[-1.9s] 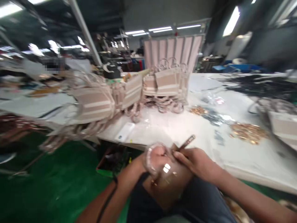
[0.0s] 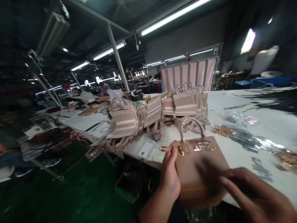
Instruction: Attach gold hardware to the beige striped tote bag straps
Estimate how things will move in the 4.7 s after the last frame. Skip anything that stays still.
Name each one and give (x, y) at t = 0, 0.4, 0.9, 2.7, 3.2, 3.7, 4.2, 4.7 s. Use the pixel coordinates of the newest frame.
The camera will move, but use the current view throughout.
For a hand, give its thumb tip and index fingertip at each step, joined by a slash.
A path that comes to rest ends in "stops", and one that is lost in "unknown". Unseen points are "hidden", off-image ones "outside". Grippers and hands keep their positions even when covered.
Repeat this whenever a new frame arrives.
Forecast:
brown leather bag panel with handles: (200, 170) (196, 168) (193, 165) (219, 173) (248, 212) outside (241, 197) (243, 197)
left hand: (175, 148)/(178, 143) (173, 149)/(174, 141) (179, 156)/(178, 147) (212, 178)/(190, 141) (192, 182)/(188, 168) (203, 201)/(202, 200) (206, 180)/(201, 180) (210, 181)/(208, 183)
right hand: (225, 181)/(226, 176) (186, 160)/(189, 162) (185, 155)/(191, 162) (235, 164)/(220, 153) (260, 185)/(226, 170) (260, 216)/(228, 203) (219, 167)/(211, 162) (218, 159)/(215, 156)

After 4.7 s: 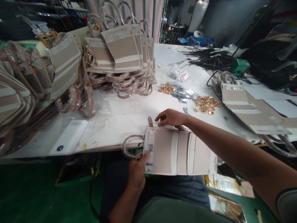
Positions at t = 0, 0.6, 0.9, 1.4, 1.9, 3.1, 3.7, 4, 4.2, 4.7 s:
brown leather bag panel with handles: (175, 152) (180, 152) (180, 154) (178, 155) (176, 158) (184, 156) (151, 152) (156, 148) (178, 150) (177, 154)
metal hand tool: hidden (160, 142) (154, 143) (144, 149) hidden hidden hidden hidden hidden hidden
left hand: (152, 152)/(151, 151) (153, 150)/(151, 150) (151, 150)/(150, 150) (151, 150)/(150, 151) (151, 150)/(150, 151) (138, 157)/(129, 148) (152, 160)/(148, 137) (150, 158)/(150, 135) (147, 147)/(147, 132) (148, 142)/(148, 130)
right hand: (159, 126)/(157, 122) (164, 129)/(163, 134) (162, 122)/(167, 136) (127, 130)/(144, 141) (143, 129)/(153, 142) (157, 136)/(157, 139) unknown

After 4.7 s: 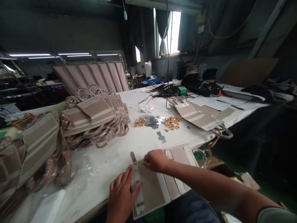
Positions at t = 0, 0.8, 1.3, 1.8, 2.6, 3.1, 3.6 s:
brown leather bag panel with handles: (165, 180) (162, 178) (160, 184) (159, 181) (141, 185) (161, 184) (162, 181)
metal hand tool: hidden hidden (158, 170) hidden hidden (140, 164) (140, 160)
small silver backing plate: hidden (162, 141) (135, 167) (136, 168) (134, 170) (133, 172) (136, 169)
left hand: (136, 181)/(133, 167) (138, 183)/(133, 168) (138, 184)/(133, 168) (134, 178)/(133, 167) (137, 185)/(131, 189) (133, 178)/(131, 180) (133, 172)/(132, 174)
right hand: (145, 162)/(146, 161) (164, 142)/(165, 144) (138, 169)/(137, 169) (140, 167)/(138, 168) unknown

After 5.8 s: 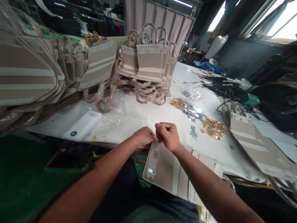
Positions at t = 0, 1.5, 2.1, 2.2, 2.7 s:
brown leather bag panel with handles: (180, 172) (182, 172) (219, 197) (222, 203) (185, 169)
left hand: (156, 141)/(153, 141) (159, 138)/(153, 141) (146, 136)/(152, 128) (144, 153)/(158, 125) (168, 137)/(157, 122)
right hand: (155, 123)/(160, 138) (157, 170)/(162, 153) unknown

